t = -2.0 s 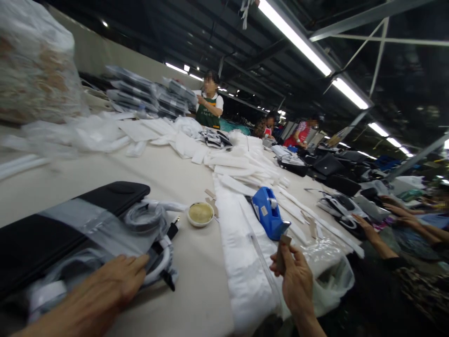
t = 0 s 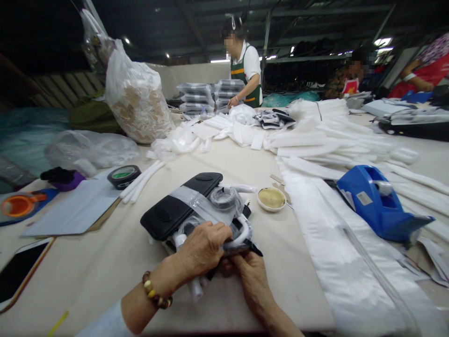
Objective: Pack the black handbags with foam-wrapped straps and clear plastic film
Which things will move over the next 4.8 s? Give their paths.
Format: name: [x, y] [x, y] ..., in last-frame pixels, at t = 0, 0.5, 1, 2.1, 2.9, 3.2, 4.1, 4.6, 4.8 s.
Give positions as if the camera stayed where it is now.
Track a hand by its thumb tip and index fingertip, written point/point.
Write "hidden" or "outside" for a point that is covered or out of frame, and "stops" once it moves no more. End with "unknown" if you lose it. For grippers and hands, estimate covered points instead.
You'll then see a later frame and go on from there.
left hand: [216, 246]/[227, 242] [218, 250]/[233, 238] [217, 248]/[227, 246] [221, 250]/[222, 256] [232, 262]/[224, 268] [225, 268]/[224, 271] [226, 246]/[226, 249] stops

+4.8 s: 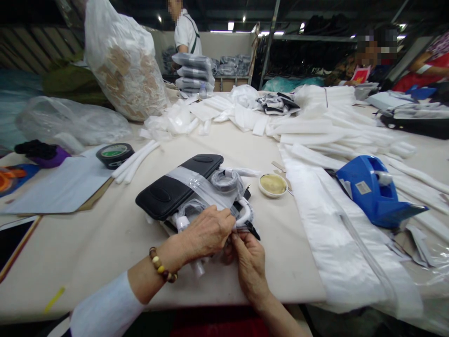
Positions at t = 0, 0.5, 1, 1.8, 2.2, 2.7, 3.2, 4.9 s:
left hand: [228, 227]/[227, 232] [229, 233]/[230, 235] [230, 233]/[230, 235] [227, 228]/[227, 237] [227, 233]/[229, 241] [225, 233]/[227, 240] [226, 227]/[227, 237] unknown
right hand: [233, 231]/[230, 240] [231, 229]/[232, 235] [231, 232]/[232, 235] [230, 228]/[234, 237] [238, 239]/[242, 244] [240, 242]/[242, 244] [240, 240]/[235, 235] [417, 189]/[413, 195]

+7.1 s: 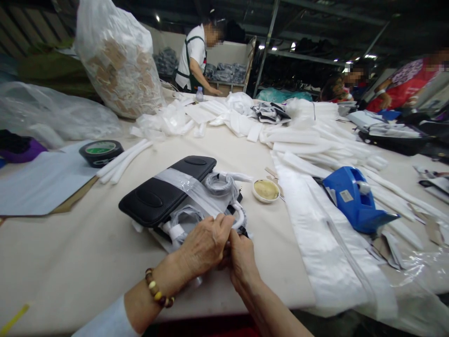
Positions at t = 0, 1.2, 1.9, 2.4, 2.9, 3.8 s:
black handbag with wrapped straps and plastic film: [184, 201] [184, 201] [187, 201] [188, 205] [181, 212] [184, 213]
left hand: [219, 237]/[230, 233] [218, 237]/[225, 235] [217, 237]/[224, 238] [196, 255]/[209, 255] [163, 259]/[186, 256] [148, 203]/[155, 197]
right hand: [225, 227]/[225, 238] [226, 238]/[229, 236] [225, 240]/[225, 241] [209, 271]/[206, 257] [270, 219]/[264, 214] [216, 195]/[217, 195]

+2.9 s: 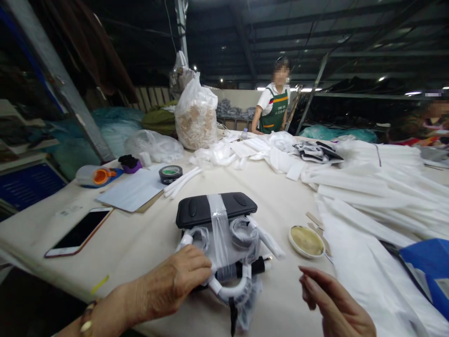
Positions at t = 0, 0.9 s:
left hand: [199, 278]/[217, 284] [194, 222]/[199, 218]
right hand: [307, 278]/[301, 270] [250, 231]/[250, 230]

